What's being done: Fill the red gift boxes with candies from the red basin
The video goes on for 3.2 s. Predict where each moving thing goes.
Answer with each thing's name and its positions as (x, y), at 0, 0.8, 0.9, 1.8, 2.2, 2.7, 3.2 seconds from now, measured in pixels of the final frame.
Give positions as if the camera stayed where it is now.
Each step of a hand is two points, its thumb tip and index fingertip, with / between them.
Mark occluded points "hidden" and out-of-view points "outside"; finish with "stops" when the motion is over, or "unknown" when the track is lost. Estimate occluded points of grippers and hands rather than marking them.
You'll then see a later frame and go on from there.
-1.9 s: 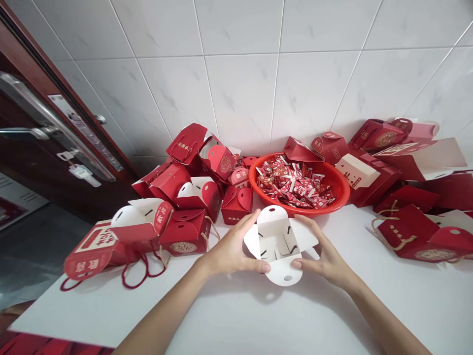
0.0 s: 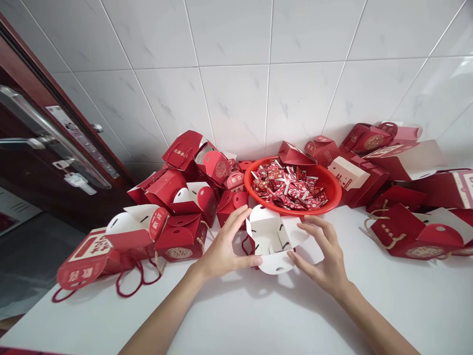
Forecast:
left hand: (264, 261)/(252, 210) (257, 243)/(255, 218) (256, 237)/(256, 215) (271, 187)/(273, 190) (270, 191)/(275, 193) (283, 175)/(285, 178) (285, 182)/(283, 184)
right hand: (290, 247)/(298, 227) (315, 223)/(313, 216) (320, 216)/(317, 211) (292, 193)/(291, 187) (291, 183)/(296, 185) (280, 192)/(278, 171) (283, 199)/(291, 207)

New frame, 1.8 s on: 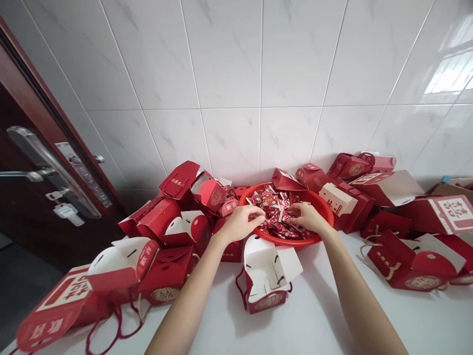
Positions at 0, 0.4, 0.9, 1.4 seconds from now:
left hand: (266, 217)/(268, 219) (265, 220)/(271, 221) (276, 206)/(279, 208) (278, 214)/(277, 215)
right hand: (288, 220)/(286, 214) (285, 211)/(291, 213) (273, 223)/(272, 201) (276, 232)/(285, 239)

